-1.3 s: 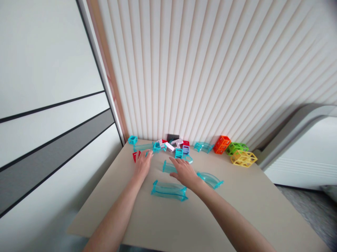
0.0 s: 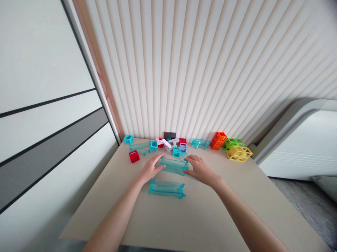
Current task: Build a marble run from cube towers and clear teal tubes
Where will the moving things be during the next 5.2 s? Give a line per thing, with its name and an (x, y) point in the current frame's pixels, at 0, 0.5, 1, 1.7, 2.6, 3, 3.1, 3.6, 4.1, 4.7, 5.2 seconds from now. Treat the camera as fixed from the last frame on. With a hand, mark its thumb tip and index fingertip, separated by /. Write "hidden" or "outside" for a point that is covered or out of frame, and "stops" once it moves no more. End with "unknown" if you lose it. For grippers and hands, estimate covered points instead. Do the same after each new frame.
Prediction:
straight clear teal tube: (174, 168) (174, 168) (174, 168) (169, 168) stops
straight clear teal tube cover: (174, 162) (174, 162) (174, 163) (169, 163) stops
left hand: (165, 165)/(165, 154) (165, 165)/(164, 156) (164, 167)/(163, 156) (160, 170)/(158, 158) (158, 168)/(156, 159) (158, 168)/(157, 159) (158, 168)/(157, 159) (157, 169)/(156, 159) (141, 155)/(142, 153) (136, 158)/(140, 152) (139, 154)/(138, 151)
right hand: (185, 171)/(183, 160) (183, 172)/(182, 160) (184, 172)/(181, 159) (180, 171)/(177, 160) (178, 171)/(174, 158) (179, 167)/(178, 152) (186, 162)/(185, 150) (228, 174)/(224, 171) (223, 177)/(219, 176) (214, 176)/(210, 175) (211, 176)/(207, 175)

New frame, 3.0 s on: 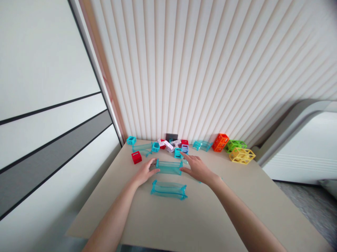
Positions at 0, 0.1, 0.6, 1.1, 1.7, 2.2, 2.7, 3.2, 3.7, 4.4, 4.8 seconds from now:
curved clear teal tube cover: (145, 153) (145, 153) (145, 153) (145, 153) (145, 153) (145, 153) (145, 153) (146, 146) (149, 142) (185, 157) (205, 171)
left hand: (160, 169)/(159, 160) (160, 169)/(159, 160) (159, 170)/(158, 160) (143, 156)/(144, 154) (139, 159)/(142, 154) (142, 155)/(141, 152) (142, 154)/(141, 150) (142, 151)/(143, 150) (144, 148)/(145, 146) (177, 157)/(178, 152) (201, 174)/(200, 162)
right hand: (181, 168)/(180, 153) (188, 163)/(187, 152) (230, 175)/(226, 173) (226, 179)/(221, 178) (216, 178)/(212, 177) (213, 178)/(209, 176) (209, 178)/(205, 177) (207, 179)/(203, 179) (208, 179)/(204, 178) (211, 182)/(211, 172) (215, 184)/(215, 176)

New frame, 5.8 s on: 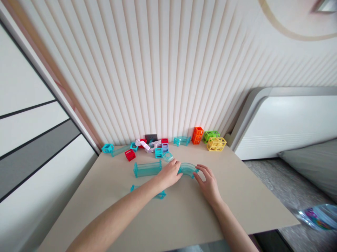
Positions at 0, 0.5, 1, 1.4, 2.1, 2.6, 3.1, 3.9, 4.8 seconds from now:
curved clear teal tube: (187, 171) (188, 170) (188, 171) (188, 164) (185, 153) (184, 151) stops
curved clear teal tube cover: (188, 167) (188, 166) (188, 166) (188, 161) (186, 150) (184, 147) stops
left hand: (181, 174)/(182, 167) (181, 174)/(181, 167) (179, 177)/(179, 163) (179, 170)/(177, 159) (182, 169)/(181, 158) (126, 167)/(131, 166) (120, 171)/(123, 170) (127, 172)/(130, 171) (128, 172)/(131, 171)
right hand: (194, 172)/(195, 168) (194, 173)/(197, 164) (193, 175)/(200, 162) (193, 169)/(198, 157) (191, 157)/(196, 147) (189, 154)/(194, 144) stops

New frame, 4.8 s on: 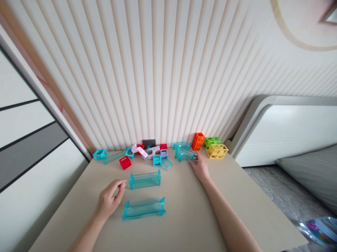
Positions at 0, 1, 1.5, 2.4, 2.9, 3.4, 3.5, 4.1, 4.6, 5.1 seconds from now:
wavy clear teal tube: (144, 208) (144, 208) (144, 208) (144, 208) (144, 208) (143, 211) (145, 210) (191, 183) (189, 169) (188, 170)
left hand: (123, 185)/(126, 184) (123, 185)/(126, 184) (122, 185)/(126, 184) (122, 191)/(125, 185) (124, 219)/(124, 195) (126, 219)/(129, 200) (128, 218)/(131, 201) (175, 189)/(174, 177) (177, 172)/(176, 164) (175, 173)/(175, 164)
right hand: (190, 160)/(194, 151) (190, 161)/(193, 158) (190, 160)/(192, 157) (190, 171)/(190, 164) (165, 219)/(166, 191) (164, 215)/(162, 192) (166, 214)/(164, 191) (204, 188)/(202, 173) (200, 173)/(199, 160) (198, 174)/(197, 161)

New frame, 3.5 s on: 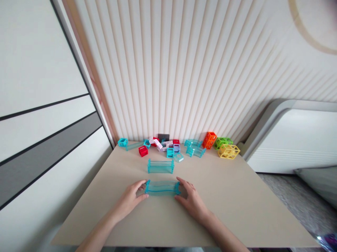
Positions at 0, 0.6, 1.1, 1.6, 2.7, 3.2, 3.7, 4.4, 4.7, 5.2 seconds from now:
wavy clear teal tube: (162, 187) (201, 174) (200, 163) stops
left hand: (146, 194)/(148, 182) (187, 179)/(186, 169) (188, 165)/(187, 158) (186, 166)/(186, 158) (150, 168)/(143, 152) (149, 171)/(148, 157) (148, 172)/(148, 158) stops
right hand: (178, 197)/(177, 178) (214, 181)/(213, 168) (210, 168)/(210, 158) (209, 169)/(208, 158) (173, 160)/(171, 155) (171, 172)/(173, 158) (171, 173)/(172, 159) (169, 173)/(170, 158) (172, 159)/(170, 153) (166, 148)/(168, 146)

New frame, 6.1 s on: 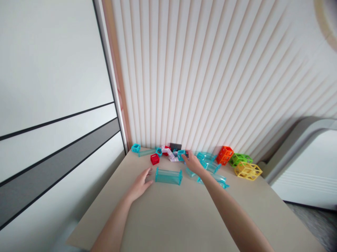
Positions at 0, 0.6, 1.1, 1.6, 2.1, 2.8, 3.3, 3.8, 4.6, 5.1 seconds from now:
teal cube: (182, 155) (147, 162) (140, 164) (142, 164) (142, 164) (143, 164) (143, 163) (143, 164) (144, 164) (150, 161)
teal cube: (159, 152) (159, 152) (159, 149) (159, 147) (160, 144) (161, 143) (161, 147) (166, 144) (167, 146) (171, 150)
red cube: (166, 150) (166, 150) (165, 153) (164, 155) (162, 153) (161, 156) (161, 158) (162, 164) stops
left hand: (153, 178)/(152, 167) (146, 162)/(145, 156) (138, 161)/(140, 161) (141, 161)/(142, 161) (142, 162)/(142, 161) (142, 162)/(143, 161) (143, 162)/(143, 161) (143, 162)/(144, 161) (144, 162)/(144, 161) (149, 158)/(150, 156)
right hand: (183, 155)/(184, 152) (150, 157)/(150, 158) (159, 153)/(156, 153) (159, 151)/(160, 147) (164, 147)/(159, 140) (163, 149)/(155, 145) (161, 148)/(161, 143) (166, 141)/(167, 139) (171, 143)/(166, 141) (170, 146)/(170, 146)

